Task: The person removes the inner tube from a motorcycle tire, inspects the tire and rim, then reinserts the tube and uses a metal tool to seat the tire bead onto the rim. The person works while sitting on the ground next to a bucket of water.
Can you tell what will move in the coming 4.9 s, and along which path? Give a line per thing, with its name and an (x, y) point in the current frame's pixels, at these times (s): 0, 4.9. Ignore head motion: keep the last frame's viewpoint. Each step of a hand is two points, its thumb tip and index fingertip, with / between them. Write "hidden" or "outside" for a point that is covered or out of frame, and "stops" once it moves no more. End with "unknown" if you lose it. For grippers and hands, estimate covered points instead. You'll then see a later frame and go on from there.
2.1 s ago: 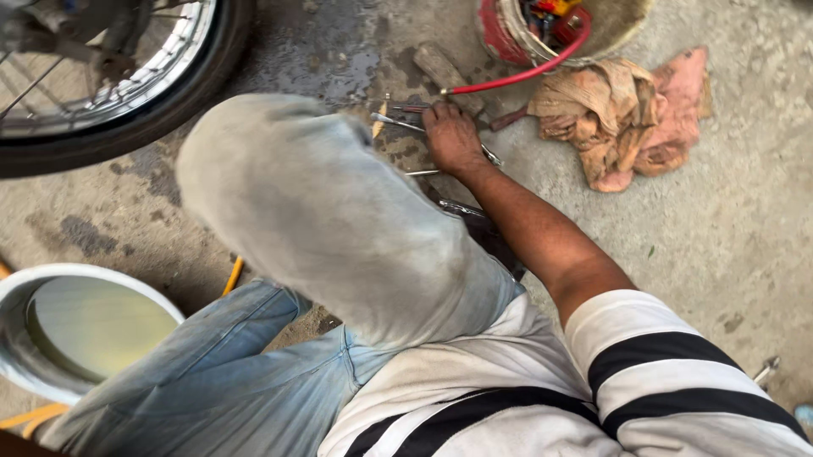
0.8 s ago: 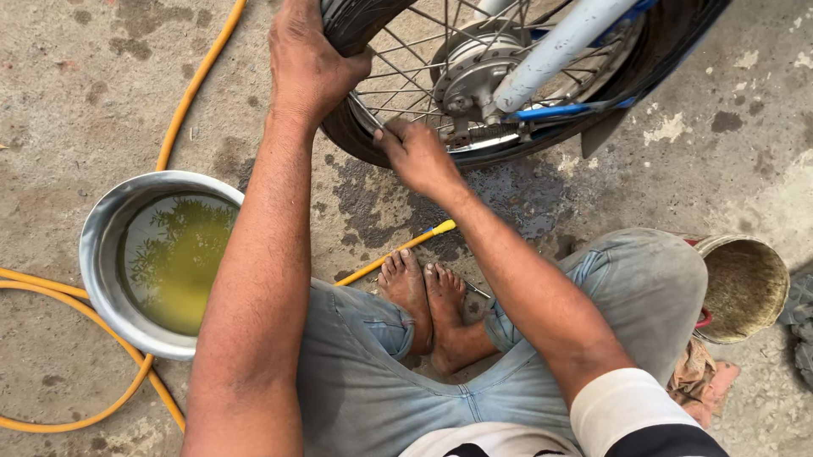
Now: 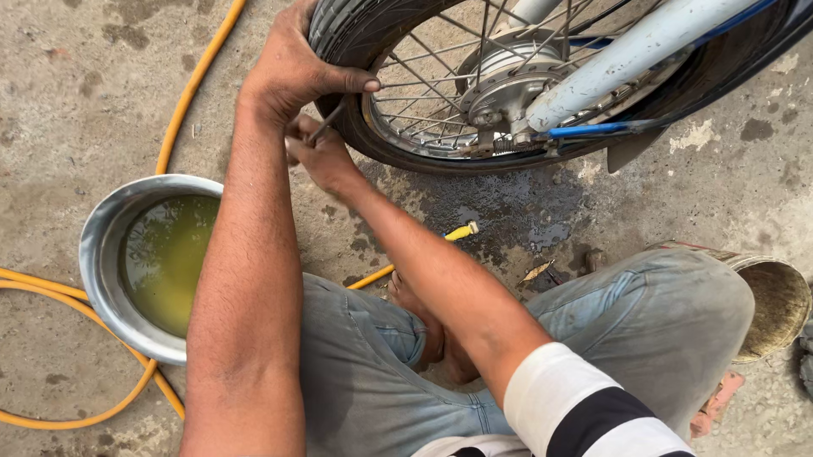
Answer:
spoked motorcycle front wheel with tire: (489, 76) (553, 60)
metal tire lever with dark red handle: (323, 127) (409, 156)
left hand: (372, 90)/(346, 3) (427, 2)/outside
right hand: (282, 148)/(281, 146) (380, 182)/(381, 174)

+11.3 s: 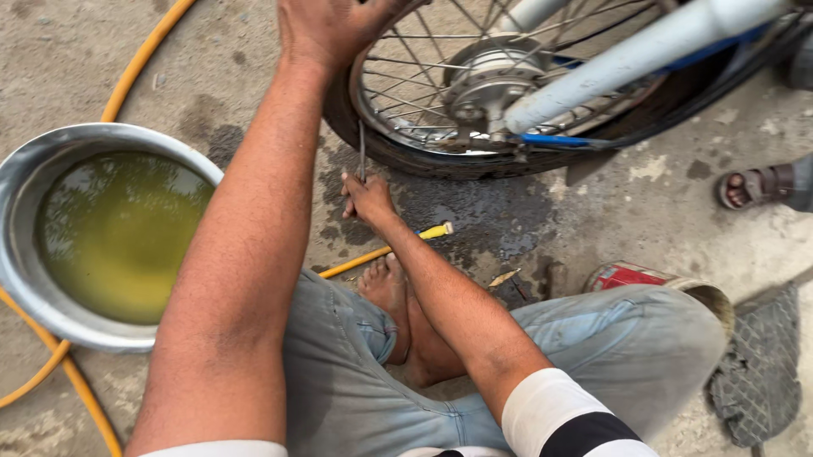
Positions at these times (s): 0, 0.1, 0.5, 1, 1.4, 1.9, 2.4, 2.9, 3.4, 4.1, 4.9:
spoked motorcycle front wheel with tire: hidden (491, 80) (500, 50) (520, 92) (523, 105) (520, 107) (503, 140) (478, 137) (480, 152) (499, 149) (486, 155)
metal tire lever with dark red handle: (362, 159) (365, 170) (521, 163) (658, 73) (687, 116) (609, 158) (544, 195) (512, 203) (498, 205) (439, 201) (412, 211)
right hand: (342, 177)/(345, 196) (349, 193)/(357, 211) (521, 212)/(528, 188) (641, 109)/(651, 104) (679, 134)/(692, 127) (594, 186)/(606, 172) (551, 218)/(561, 203) (530, 219)/(529, 216) (512, 230)/(518, 224) (441, 224)/(436, 216) (410, 236)/(418, 227)

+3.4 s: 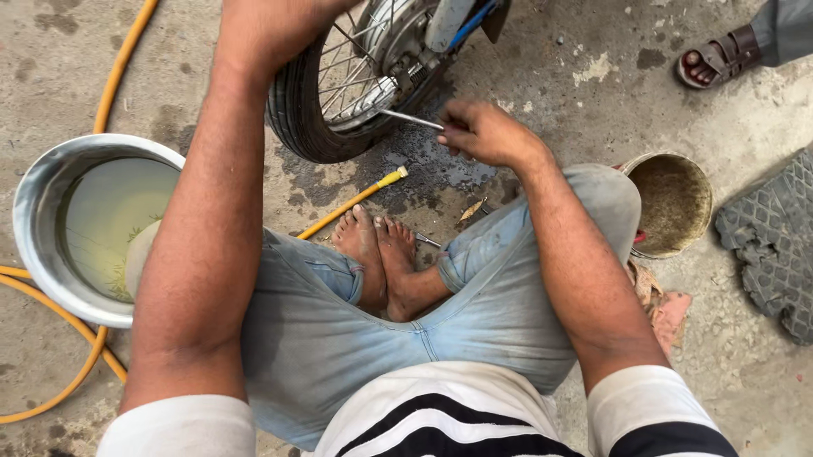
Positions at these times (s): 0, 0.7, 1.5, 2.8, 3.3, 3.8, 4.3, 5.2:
spoked motorcycle front wheel with tire: (362, 63) (366, 51) (358, 59) (372, 31) (362, 33) (372, 37) outside outside
metal tire lever with dark red handle: (422, 122) (361, 129) (364, 158) (306, 165) (371, 117) (339, 161) (381, 86) (333, 166)
left hand: outside (332, 59)/(292, 9) (341, 56)/outside (323, 44)/outside (338, 42)/outside (357, 39)/outside (346, 39)/outside (349, 29)/outside
right hand: (439, 141)/(449, 136) (367, 147)/(366, 145) (366, 180)/(376, 174) (281, 197)/(274, 181) (374, 139)/(396, 143) (305, 165)/(308, 179) (380, 102)/(429, 99) (315, 181)/(315, 196)

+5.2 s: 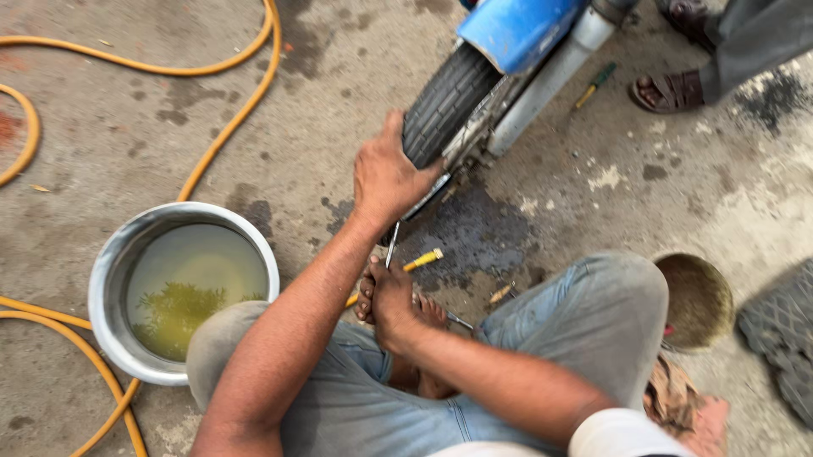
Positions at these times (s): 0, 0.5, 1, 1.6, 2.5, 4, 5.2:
spoked motorcycle front wheel with tire: (451, 127) (437, 143) (439, 151) (429, 147) (447, 123) (453, 116) (439, 110)
metal tire lever with dark red handle: (390, 251) (412, 250) (434, 176) (386, 273) (463, 148) (472, 179) (422, 174)
left hand: (431, 158)/(403, 116) (428, 161)/(393, 105) (416, 174)/(392, 120) (422, 170)/(387, 129) (416, 146)/(383, 107) (417, 122)/(389, 73) (399, 152)/(371, 88)
right hand: (373, 262)/(371, 274) (403, 271)/(411, 278) (440, 215)/(452, 210) (351, 292)/(351, 303) (474, 173)/(474, 161) (486, 200)/(495, 186) (434, 179)/(436, 165)

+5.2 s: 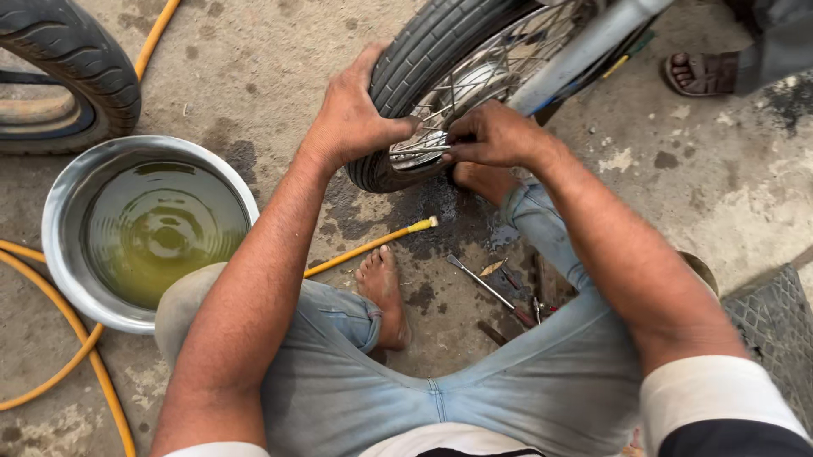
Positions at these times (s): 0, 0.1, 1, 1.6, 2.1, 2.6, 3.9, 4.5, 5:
spoked motorcycle front wheel with tire: (464, 83) (464, 91) (470, 102) (452, 107) (453, 108) (450, 120) (463, 104) (463, 101) (474, 101)
metal tire lever with dark red handle: (429, 150) (429, 151) (380, 200) (428, 181) (409, 201) hidden (385, 217) (403, 213) (414, 207)
left hand: (409, 127)/(386, 40) (416, 127)/(397, 46) (425, 137)/(406, 66) (421, 134)/(404, 65) (421, 124)/(400, 63) (425, 137)/(405, 81) (442, 123)/(415, 79) (435, 134)/(406, 72) (444, 127)/(417, 63)
right hand: (442, 158)/(447, 141) (444, 160)/(446, 148) (344, 212)/(341, 228) (441, 194)/(443, 183) (409, 214)/(413, 226) (393, 221)/(394, 230) (363, 228)/(362, 240) (395, 229)/(406, 244) (405, 229)/(403, 234)

